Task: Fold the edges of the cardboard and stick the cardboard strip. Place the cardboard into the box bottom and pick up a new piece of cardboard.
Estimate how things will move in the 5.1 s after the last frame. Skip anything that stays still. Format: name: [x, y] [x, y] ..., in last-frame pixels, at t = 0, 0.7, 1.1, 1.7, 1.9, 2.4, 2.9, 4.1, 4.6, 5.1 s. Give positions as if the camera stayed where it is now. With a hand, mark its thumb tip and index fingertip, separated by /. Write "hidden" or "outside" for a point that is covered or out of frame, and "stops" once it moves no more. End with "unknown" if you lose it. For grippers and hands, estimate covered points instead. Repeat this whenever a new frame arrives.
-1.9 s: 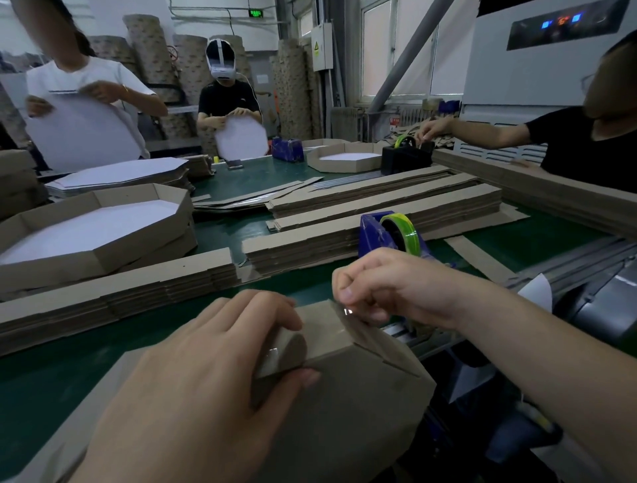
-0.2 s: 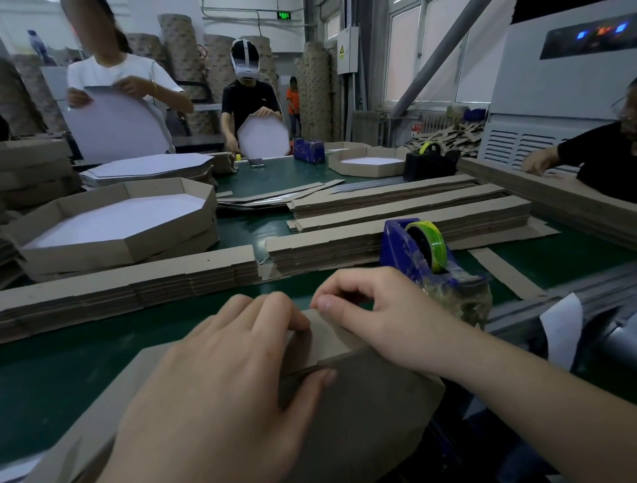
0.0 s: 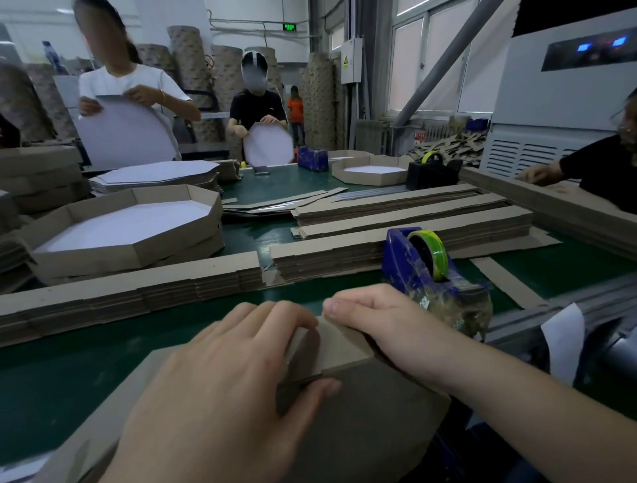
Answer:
octagonal cardboard tray: [309, 428] [260, 425] [227, 201] [140, 90] [140, 140] [124, 192] [127, 192] [125, 198] [125, 197] [120, 201]
piece of clear tape: [330, 323] [253, 312] [196, 202] [140, 92] hidden hidden hidden hidden hidden hidden
left hand: [336, 380]/[317, 358] [253, 400]/[241, 277] unknown
right hand: [321, 297]/[331, 334] [289, 332]/[277, 269] outside [108, 99]/[103, 15] [128, 168]/[108, 112] [190, 221]/[175, 194] [186, 235]/[172, 208] [140, 231]/[121, 204] [136, 230]/[120, 206] [135, 230]/[121, 203]

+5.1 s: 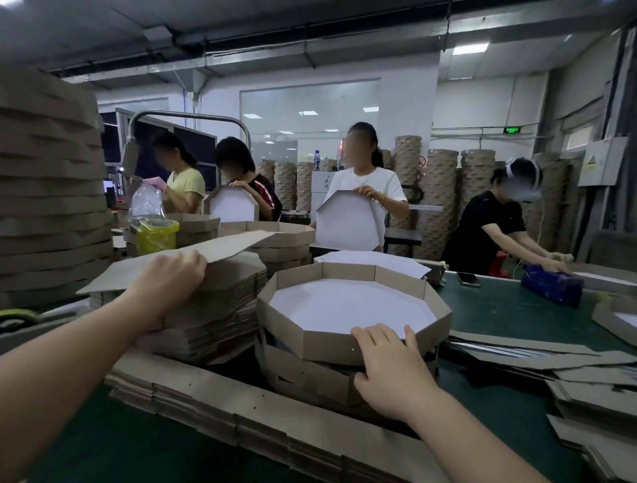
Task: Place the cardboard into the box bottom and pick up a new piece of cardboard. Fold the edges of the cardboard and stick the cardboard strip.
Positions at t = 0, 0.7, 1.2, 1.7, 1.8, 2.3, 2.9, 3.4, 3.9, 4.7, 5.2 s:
octagonal cardboard base sheet: [179, 259] [365, 361] outside outside outside outside outside stops
long creased cardboard strip: [264, 403] [264, 403] [264, 403] [264, 403] [264, 403] [264, 403] [396, 442] [388, 408] [414, 369] hidden hidden
left hand: [174, 273]/[184, 265] outside/[361, 457] [327, 401]/[315, 390] outside outside [382, 469]/[382, 422] [392, 478]/[412, 439] [311, 457]/[344, 407] [281, 410]/[302, 366] unknown
right hand: [357, 359]/[351, 319] [504, 398]/[501, 364] unknown

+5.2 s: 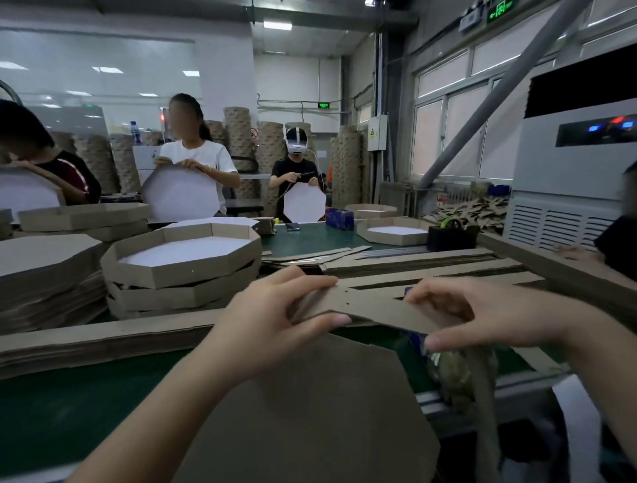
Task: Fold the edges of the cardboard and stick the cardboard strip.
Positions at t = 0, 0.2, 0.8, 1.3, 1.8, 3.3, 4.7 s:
octagonal cardboard base sheet: [318, 433] [318, 433] [313, 434] [341, 428] [321, 456] [312, 471] [320, 475]
long creased cardboard strip: [368, 306] [367, 312] [333, 317] [323, 296] [329, 306] [309, 350] [341, 354]
left hand: [346, 319]/[344, 276] [377, 329]/[367, 280] [319, 356]/[313, 294] [339, 362]/[338, 346] [315, 370]/[305, 349] [284, 386]/[243, 353] [319, 367]/[339, 355]
right hand: [419, 349]/[394, 310] [383, 341]/[365, 310] [365, 326]/[352, 304] [368, 317]/[357, 294] [381, 314]/[362, 296] [360, 357]/[339, 335] [400, 317]/[386, 306]

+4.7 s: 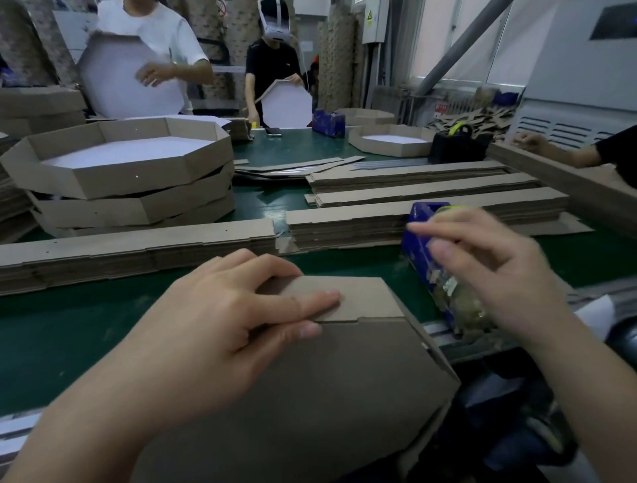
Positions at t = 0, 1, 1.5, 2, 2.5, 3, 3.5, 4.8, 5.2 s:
octagonal cardboard base sheet: [309, 408] [331, 425] [313, 430] [295, 440] [292, 450] [290, 451] [302, 448] [316, 435] [325, 429]
long creased cardboard strip: [348, 299] [375, 301] [370, 301] [366, 302] [364, 309] [363, 308] [359, 313] [357, 313] [375, 315]
piece of clear tape: hidden [516, 290] [391, 326] [337, 308] [331, 342] [335, 344] hidden hidden hidden
left hand: [314, 319]/[341, 297] [344, 321]/[366, 301] [341, 323]/[341, 316] [324, 322]/[333, 316] [322, 324]/[358, 311] [368, 329]/[334, 335] [338, 367]/[334, 324] [351, 349]/[371, 320] [349, 357]/[365, 324]
right hand: [434, 243]/[411, 227] [533, 286]/[544, 296] [417, 349]/[398, 339] [347, 329]/[322, 340] [344, 364]/[315, 354] [337, 378]/[311, 375] [427, 318]/[407, 288] [394, 300]/[375, 295] [494, 242]/[465, 241]

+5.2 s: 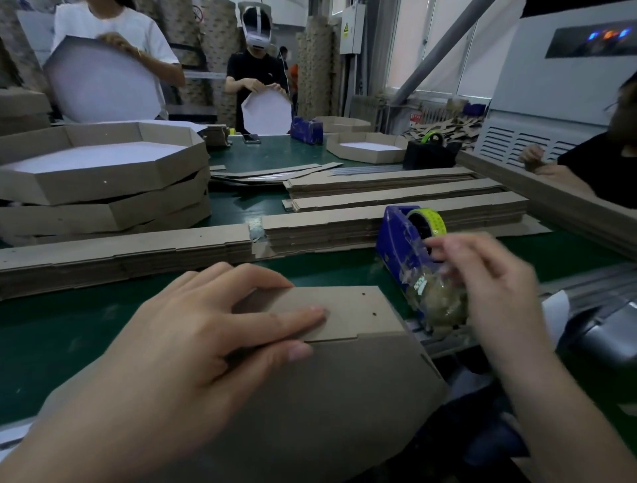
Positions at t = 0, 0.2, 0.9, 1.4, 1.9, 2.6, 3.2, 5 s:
octagonal cardboard base sheet: [289, 423] [292, 428] [291, 423] [285, 428] [276, 436] [275, 437] [266, 463] hidden
piece of clear tape: hidden hidden [474, 255] [462, 285] [328, 327] [334, 350] [317, 342] hidden
left hand: [311, 351]/[330, 321] [312, 359]/[333, 328] [314, 343]/[339, 315] [318, 339]/[336, 312] [312, 340]/[327, 323] [308, 343]/[344, 324] [355, 321]/[315, 311] unknown
right hand: [450, 240]/[426, 241] [475, 242]/[467, 263] [481, 257]/[480, 259] [470, 284]/[470, 292] [317, 353]/[315, 354] [334, 356]/[317, 391] [323, 359]/[299, 366] unknown

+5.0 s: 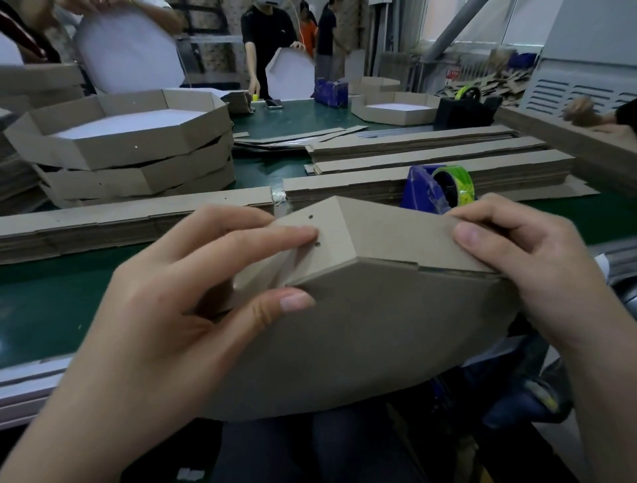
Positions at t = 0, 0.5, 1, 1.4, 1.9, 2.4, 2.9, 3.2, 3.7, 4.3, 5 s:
octagonal cardboard base sheet: hidden hidden [341, 369] [345, 358] [346, 354] [353, 347] [356, 344] [359, 352] [373, 355] [378, 373] [378, 358]
long creased cardboard strip: hidden hidden [362, 262] [387, 246] [393, 245] [400, 240] [403, 240] [404, 239] [422, 241] [448, 241] [445, 234]
piece of clear tape: hidden hidden hidden hidden hidden [497, 231] [484, 228] [399, 256] [407, 268] [419, 278] hidden

